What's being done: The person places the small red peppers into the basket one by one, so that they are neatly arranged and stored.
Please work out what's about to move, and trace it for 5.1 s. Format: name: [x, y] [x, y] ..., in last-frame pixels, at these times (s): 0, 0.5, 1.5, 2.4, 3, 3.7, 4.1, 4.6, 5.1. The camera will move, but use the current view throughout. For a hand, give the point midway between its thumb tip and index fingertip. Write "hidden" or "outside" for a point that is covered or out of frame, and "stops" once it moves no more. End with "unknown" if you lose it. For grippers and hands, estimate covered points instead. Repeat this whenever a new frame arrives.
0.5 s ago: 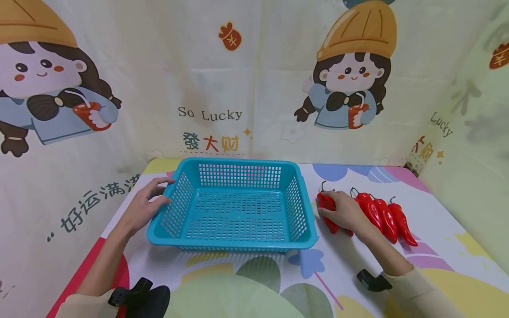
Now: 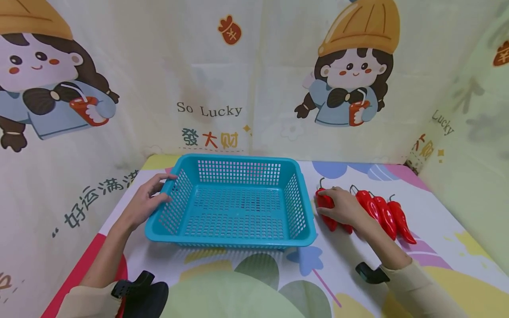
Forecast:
small red pepper: [325, 208] [322, 208] [323, 202] [319, 180] [296, 176] [275, 178] [266, 179] [254, 179] [242, 180]
right hand: [321, 206] [319, 208] [321, 200] [318, 177] [295, 172] [273, 174] [263, 173] [251, 172] [239, 172]

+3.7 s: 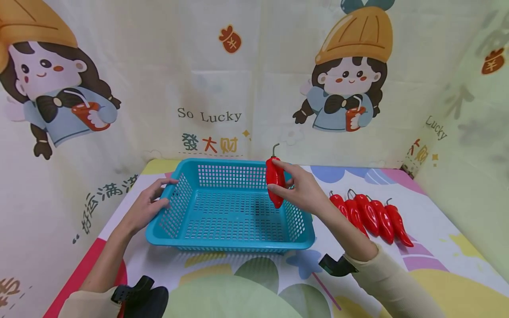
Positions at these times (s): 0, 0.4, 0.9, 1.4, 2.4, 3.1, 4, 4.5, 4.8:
small red pepper: [275, 181] [267, 182] [255, 182] [243, 183] [220, 190] [209, 197] [205, 208] [198, 213] [203, 213]
right hand: [273, 178] [263, 176] [251, 176] [239, 176] [217, 182] [205, 188] [201, 203] stops

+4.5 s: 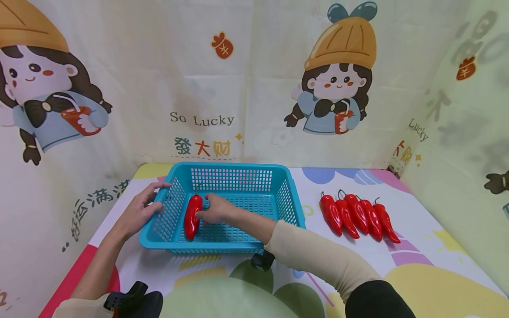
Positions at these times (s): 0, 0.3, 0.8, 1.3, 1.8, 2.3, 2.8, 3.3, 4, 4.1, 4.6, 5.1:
right hand: [198, 208] [197, 206] [203, 198] [217, 193] [234, 185] [250, 180] [271, 182] [294, 181] [318, 185] [319, 187] [325, 195] [329, 200]

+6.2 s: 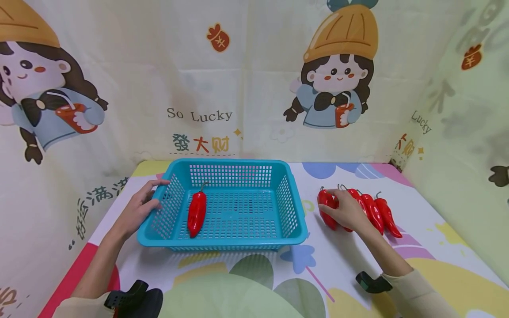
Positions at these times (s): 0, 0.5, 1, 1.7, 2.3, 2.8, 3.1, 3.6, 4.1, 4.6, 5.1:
small red pepper: [328, 209] [323, 208] [325, 206] [324, 194] [320, 183] [310, 177] [303, 175] [293, 176] [277, 179] [262, 184] [257, 188]
right hand: [325, 203] [323, 206] [324, 202] [326, 190] [323, 178] [314, 171] [308, 169] [297, 171] [281, 175] [264, 180] [258, 182]

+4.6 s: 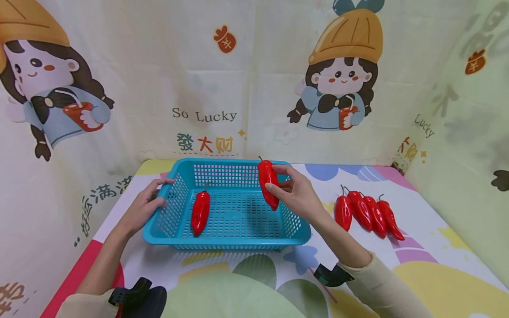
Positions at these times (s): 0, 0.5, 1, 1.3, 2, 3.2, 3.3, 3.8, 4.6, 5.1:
small red pepper: [269, 184] [263, 187] [255, 191] [250, 194] [243, 200] [222, 208] [221, 208] [221, 208] [216, 216] [215, 216]
right hand: [269, 180] [263, 182] [255, 186] [250, 188] [242, 193] [220, 203] [219, 203] [218, 203] [219, 208] [220, 195]

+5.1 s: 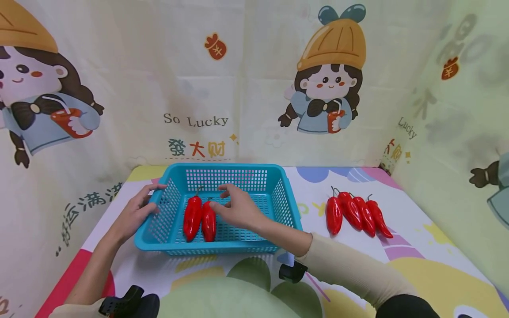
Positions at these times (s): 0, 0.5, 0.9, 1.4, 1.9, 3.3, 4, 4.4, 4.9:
right hand: [213, 199] [232, 193] [246, 193] [263, 191] [278, 190] [312, 193] [324, 201] [330, 203] [330, 209]

